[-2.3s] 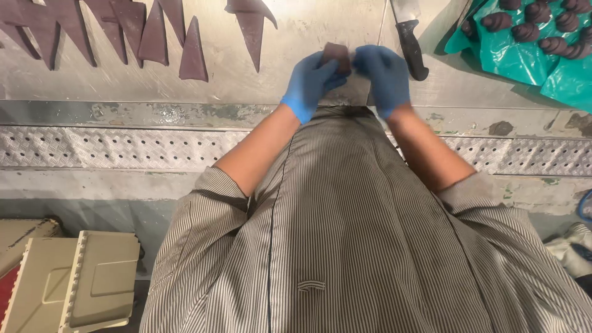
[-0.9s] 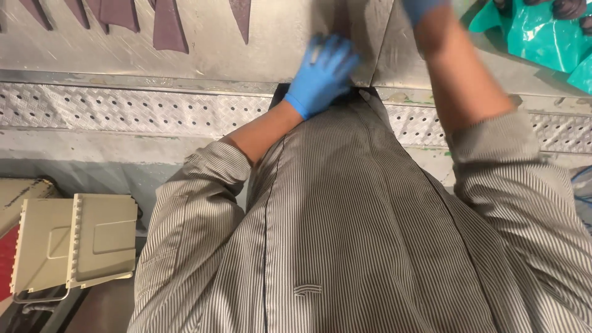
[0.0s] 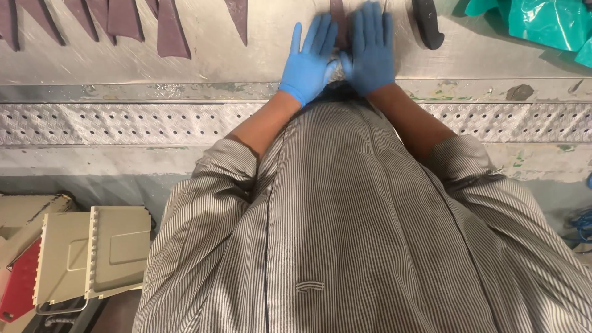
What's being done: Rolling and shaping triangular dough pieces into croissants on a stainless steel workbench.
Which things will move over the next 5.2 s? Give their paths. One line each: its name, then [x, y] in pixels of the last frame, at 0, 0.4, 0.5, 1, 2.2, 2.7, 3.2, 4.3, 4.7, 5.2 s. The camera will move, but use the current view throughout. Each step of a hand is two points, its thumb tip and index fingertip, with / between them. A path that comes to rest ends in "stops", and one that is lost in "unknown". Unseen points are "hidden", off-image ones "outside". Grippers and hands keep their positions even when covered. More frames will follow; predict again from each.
purple dough piece: [339, 28] [338, 30] [332, 28] [320, 53] outside outside outside outside outside hidden
purple dough piece: [238, 17] [238, 17] [238, 17] [238, 17] [238, 17] [238, 17] [238, 17] [238, 17] outside [242, 16]
left hand: [336, 65]/[335, 35] [331, 55]/[328, 19] [318, 52]/[306, 13] [307, 68]/[285, 41] [564, 30]/[565, 7] [562, 32]/[562, 9] [572, 20]/[573, 6] [482, 23]/[472, 7] [237, 3]/outside [245, 24]/[239, 22]
right hand: [336, 58]/[353, 26] [333, 58]/[346, 25] [328, 68]/[336, 35] [323, 53]/[324, 55] outside outside outside unknown

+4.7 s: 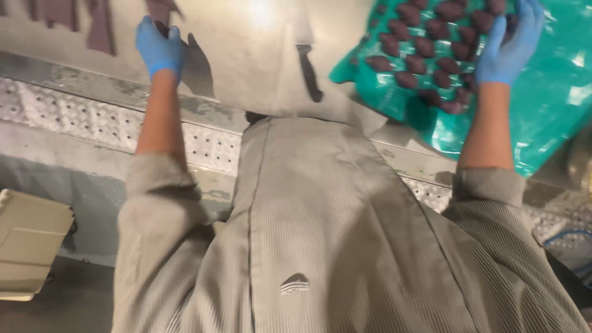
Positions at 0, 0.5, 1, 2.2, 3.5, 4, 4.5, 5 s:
purple dough piece: [161, 17] [174, 37] [156, 67] [234, 96] [214, 68] [206, 67] [167, 90] [178, 132]
left hand: [178, 28]/[154, 16] [174, 44]/[170, 41] [154, 85]/[139, 68] unknown
right hand: [504, 24]/[522, 0] [275, 71]/[277, 59] [171, 81]/[174, 81] [242, 102]/[235, 95] [214, 108]/[213, 82] [206, 80]/[202, 57] [154, 90]/[154, 88] [190, 140]/[186, 120]

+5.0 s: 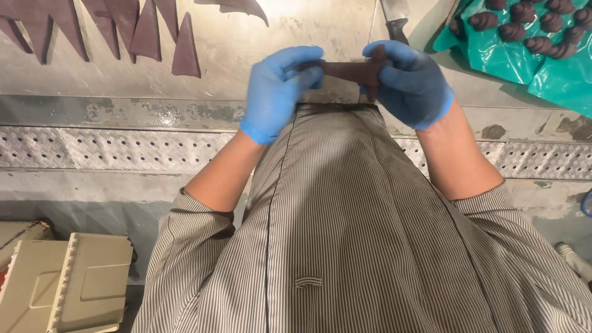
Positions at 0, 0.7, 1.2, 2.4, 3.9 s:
purple dough piece: [363, 72] [511, 38] [539, 21] hidden hidden
left hand: [314, 73]/[320, 53] [457, 36]/[457, 25] [502, 29]/[509, 14] [478, 3]/outside [259, 82]/[257, 64]
right hand: [379, 76]/[366, 59] [535, 41]/[508, 21] [570, 17]/[541, 5] unknown

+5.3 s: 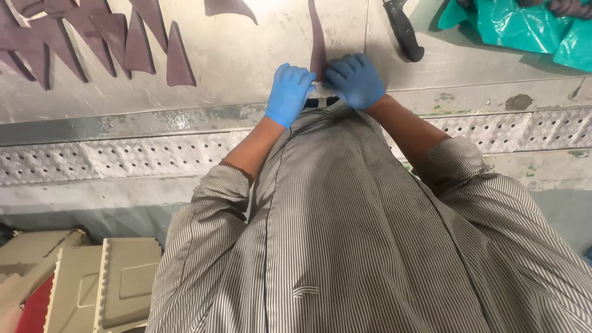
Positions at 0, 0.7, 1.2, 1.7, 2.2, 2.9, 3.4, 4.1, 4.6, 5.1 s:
purple dough piece: [318, 54] [320, 49] [318, 38] [311, 14] [315, 68] [583, 155] outside outside outside hidden
left hand: [313, 87]/[313, 76] [319, 100]/[316, 71] [311, 82]/[307, 50] [283, 72]/[264, 44] [296, 72]/[303, 55] [542, 147]/[550, 124] [586, 149]/[590, 130] [563, 127]/[569, 108] [553, 95]/[540, 78] [517, 66]/[506, 59]
right hand: [330, 81]/[328, 71] [325, 101]/[322, 77] [317, 85]/[315, 59] [301, 42]/[301, 30] [329, 64]/[312, 55] outside outside outside outside unknown

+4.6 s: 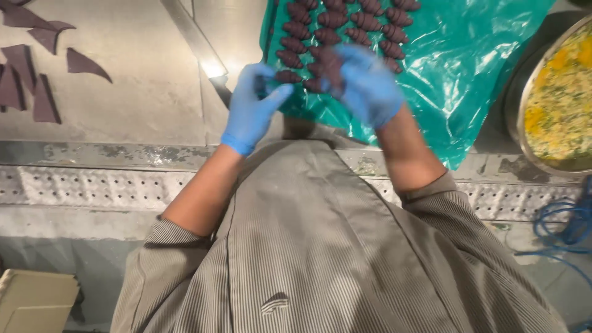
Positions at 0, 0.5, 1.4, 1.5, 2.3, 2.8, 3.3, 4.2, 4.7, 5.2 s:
curved purple dough piece: [86, 64] [86, 64] [143, 57] [149, 64] [202, 128] [214, 110] [205, 115] [202, 108] [195, 116] [220, 130]
left hand: [287, 91]/[276, 76] [270, 70]/[272, 67] [110, 58]/[92, 49] [114, 63]/[100, 55] [133, 137]/[118, 118] [188, 169]/[189, 142] [165, 136]/[159, 128] [122, 128]/[87, 103] [128, 133]/[125, 116] [113, 147]/[117, 134]

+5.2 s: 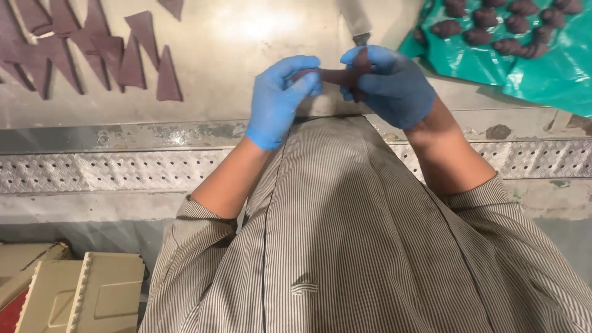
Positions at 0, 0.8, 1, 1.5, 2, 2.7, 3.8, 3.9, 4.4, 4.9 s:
curved purple dough piece: [353, 74] [522, 30] [524, 18] outside outside hidden hidden hidden hidden hidden
purple dough piece: hidden hidden hidden hidden hidden hidden [292, 58] [293, 67] [283, 64] [280, 60]
left hand: [312, 77]/[316, 62] [464, 39]/[464, 24] [480, 24]/[482, 12] [457, 10]/outside [398, 7]/[391, 1] outside [283, 73]/[274, 57] [278, 82]/[272, 61] [276, 86]/[274, 81] [280, 104]/[282, 78]
right hand: [366, 79]/[354, 60] [560, 29]/[516, 8] [550, 20]/[519, 5] outside outside [449, 25]/[451, 11] [301, 71]/[298, 70] [303, 84]/[307, 78] [285, 92]/[287, 78] [280, 112]/[284, 82]

